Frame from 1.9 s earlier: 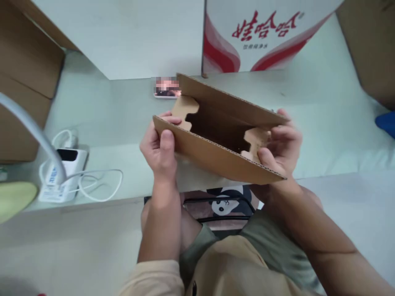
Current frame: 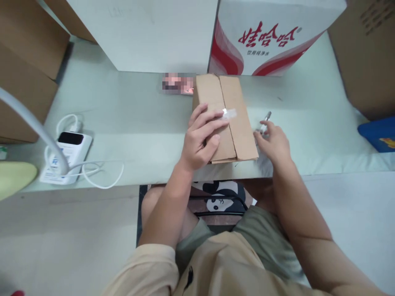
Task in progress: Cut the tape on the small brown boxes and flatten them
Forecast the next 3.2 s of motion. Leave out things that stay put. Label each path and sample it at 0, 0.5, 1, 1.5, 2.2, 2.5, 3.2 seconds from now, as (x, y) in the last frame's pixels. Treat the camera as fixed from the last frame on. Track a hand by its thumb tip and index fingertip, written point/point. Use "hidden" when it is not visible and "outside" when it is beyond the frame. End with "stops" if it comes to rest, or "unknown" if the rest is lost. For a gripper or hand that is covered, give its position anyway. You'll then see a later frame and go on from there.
small brown cardboard box: (223, 118) (232, 121) (229, 120) (225, 121) (223, 122) (223, 123) (227, 113)
white utility knife: (265, 125) (279, 115) (261, 137) (257, 145) (262, 158) (300, 136) (282, 141)
left hand: (220, 136)/(228, 125) (229, 141)/(237, 127) (230, 141)/(236, 126) (226, 139)/(229, 120) (224, 139)/(228, 123) (223, 140)/(228, 124) (193, 119)/(203, 113)
right hand: (255, 133)/(257, 126) (276, 135)/(278, 119) (266, 155)/(248, 141) (273, 164)/(252, 156) (282, 178)/(261, 164) (296, 153)/(296, 139) (246, 161)/(244, 148)

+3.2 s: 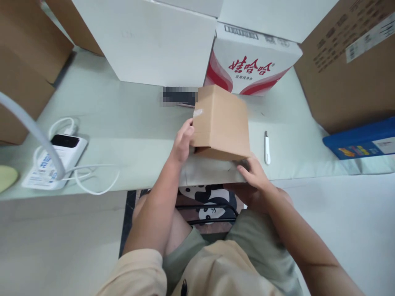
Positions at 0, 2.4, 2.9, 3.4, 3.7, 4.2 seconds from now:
small brown cardboard box: (221, 123) hidden (239, 134) (244, 136) (311, 128) (333, 62)

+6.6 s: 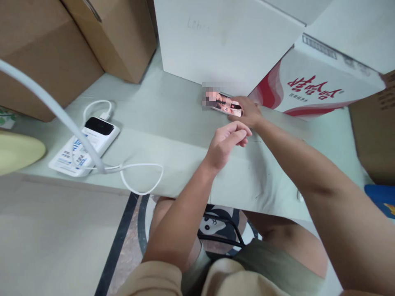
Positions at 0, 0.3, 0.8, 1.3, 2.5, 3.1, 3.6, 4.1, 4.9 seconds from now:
small brown cardboard box: (114, 37) (114, 37) (114, 37) (114, 37) (94, 33) (137, 60) (281, 168) (296, 165) (286, 165)
left hand: (248, 130)/(250, 137) (248, 131)/(251, 137) (245, 129)/(249, 136) (236, 125)/(239, 134) (164, 107)/(178, 126) (80, 126)/(75, 131) (239, 131)/(244, 135) (291, 186)/(269, 167) (266, 156)/(261, 137)
right hand: (228, 116)/(228, 101) (223, 115)/(222, 93) (222, 116)/(221, 92) (223, 115)/(218, 93) (101, 36)/(89, 24) (198, 81)/(187, 84) (342, 191)/(312, 184) (324, 191)/(318, 175) (328, 190)/(317, 173)

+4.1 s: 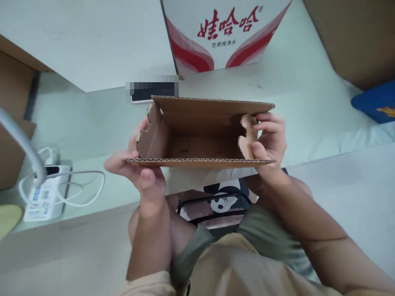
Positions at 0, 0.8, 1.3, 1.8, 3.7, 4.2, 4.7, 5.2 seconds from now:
small brown cardboard box: (201, 134) (205, 134) (191, 121) (232, 108) (231, 121) (233, 121) (238, 114) (211, 106)
white utility knife: (236, 155) (236, 155) (236, 155) (236, 155) hidden (263, 170) (316, 137) (260, 117)
left hand: (152, 170)/(144, 156) (165, 140)/(158, 122) (132, 132)/(134, 122) (188, 133)/(196, 146) (233, 165)/(236, 139) (235, 165)/(235, 139) (226, 164)/(226, 136) (163, 139)/(175, 130)
right hand: (251, 143)/(249, 127) (257, 140)/(249, 125) (249, 134)/(242, 123) (254, 161)/(251, 120) unknown

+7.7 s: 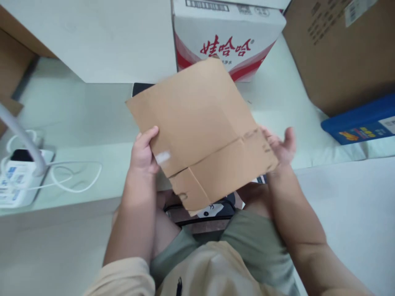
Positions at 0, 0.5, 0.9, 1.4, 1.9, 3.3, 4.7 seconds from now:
small brown cardboard box: (201, 132) (259, 121) (312, 50) (266, 60) (266, 60) (266, 60) hidden
small brown cardboard box: hidden hidden hidden hidden outside (199, 159) (173, 142)
left hand: (159, 126)/(160, 124) (155, 121)/(166, 128) (172, 128)/(178, 134) (140, 123)/(137, 145) (49, 146)/(71, 169) (123, 121)/(129, 109) unknown
right hand: (287, 127)/(253, 133) (292, 148)/(290, 155) (312, 86)/(320, 90) (213, 126)/(211, 125) (48, 127)/(33, 121) (216, 176)/(223, 167) (215, 151)/(216, 132)

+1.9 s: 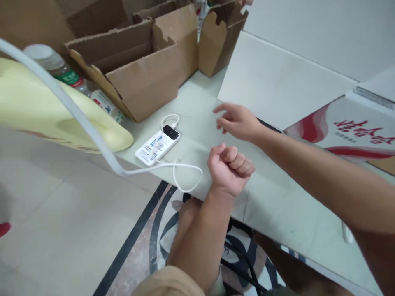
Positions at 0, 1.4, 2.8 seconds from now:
small brown cardboard box: (219, 39) (328, 222) (294, 184)
left hand: (222, 141)/(224, 163) (308, 161)/(296, 147) unknown
right hand: (217, 123)/(210, 115) (375, 265)/(394, 262) (354, 227)/(354, 205)

